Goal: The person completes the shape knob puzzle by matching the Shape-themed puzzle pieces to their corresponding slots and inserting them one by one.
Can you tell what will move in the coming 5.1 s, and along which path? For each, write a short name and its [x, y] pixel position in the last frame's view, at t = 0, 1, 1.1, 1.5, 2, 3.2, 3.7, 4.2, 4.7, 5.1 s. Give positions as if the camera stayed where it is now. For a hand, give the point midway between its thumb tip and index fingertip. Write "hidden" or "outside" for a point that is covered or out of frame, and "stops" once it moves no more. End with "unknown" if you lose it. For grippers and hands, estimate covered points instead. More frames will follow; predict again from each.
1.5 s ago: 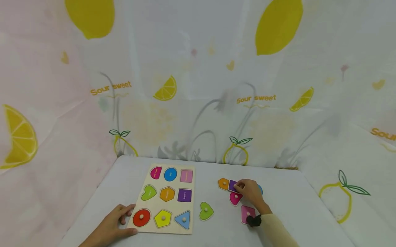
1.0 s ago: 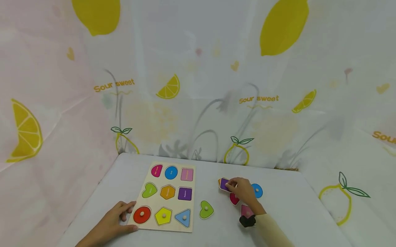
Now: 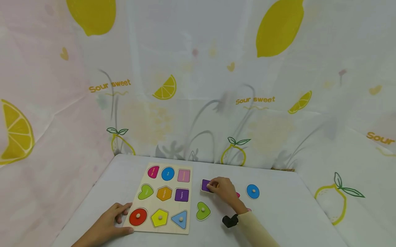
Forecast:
purple square puzzle piece: [208, 186] [189, 190] [188, 191] [183, 194] stops
right hand: [205, 188] [185, 191] [184, 192] [180, 194] [178, 196] [208, 192] [221, 190] [219, 186] stops

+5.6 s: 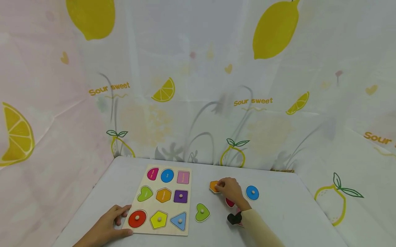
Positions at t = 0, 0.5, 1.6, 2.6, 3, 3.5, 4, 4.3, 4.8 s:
orange hexagon puzzle piece: [215, 187] [207, 187] [190, 186] [169, 192] [164, 194] stops
right hand: [213, 188] [205, 188] [186, 187] [166, 193] [161, 195] [160, 196] [161, 197] [170, 197] [190, 206]

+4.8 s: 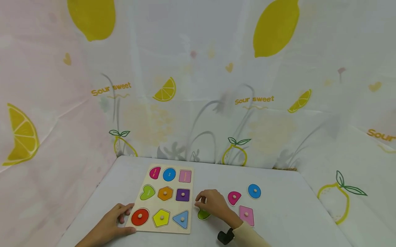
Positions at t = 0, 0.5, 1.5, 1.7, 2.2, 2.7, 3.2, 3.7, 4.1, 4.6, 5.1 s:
green heart puzzle piece: [204, 213] [204, 211] [204, 211] [203, 210] [200, 205] [195, 202] [186, 198] [175, 195] [166, 195] [156, 192] [149, 192]
right hand: [192, 204] [202, 211] [200, 212] [200, 211] [197, 205] [192, 202] [183, 199] [172, 196] [163, 195] [153, 193] [147, 193]

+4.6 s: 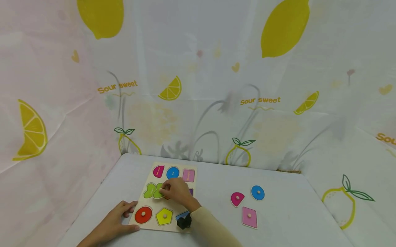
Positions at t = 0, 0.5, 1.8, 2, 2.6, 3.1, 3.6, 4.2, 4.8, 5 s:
green heart puzzle piece: [160, 191] [152, 191] stops
right hand: [156, 191] [150, 191] [147, 191] [148, 191] [176, 186] [203, 183] [227, 196] [245, 216] stops

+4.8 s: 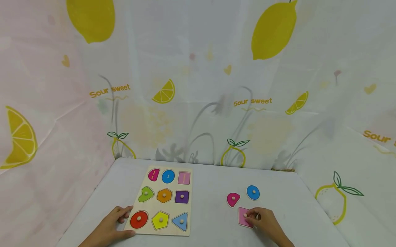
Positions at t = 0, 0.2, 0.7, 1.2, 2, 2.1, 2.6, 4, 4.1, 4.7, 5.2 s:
pink rectangle puzzle piece: [246, 218] [245, 217] [245, 217] [242, 214] [233, 208] [231, 208] [223, 203] [198, 190] [196, 189] [188, 182] [185, 179]
right hand: [242, 219] [242, 218] [242, 217] [238, 213] [229, 209] [227, 208] [219, 203] [194, 190] [192, 189] [184, 183] [181, 180]

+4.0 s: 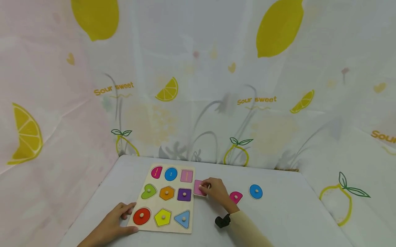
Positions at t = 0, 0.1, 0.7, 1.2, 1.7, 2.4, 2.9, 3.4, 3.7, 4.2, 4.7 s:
pink rectangle puzzle piece: [200, 188] [199, 187] [191, 180] [187, 177] stops
right hand: [196, 188] [194, 188] [187, 181] [184, 178] [182, 176] [184, 175] [205, 176] [224, 185] [235, 187] [252, 192] [255, 192]

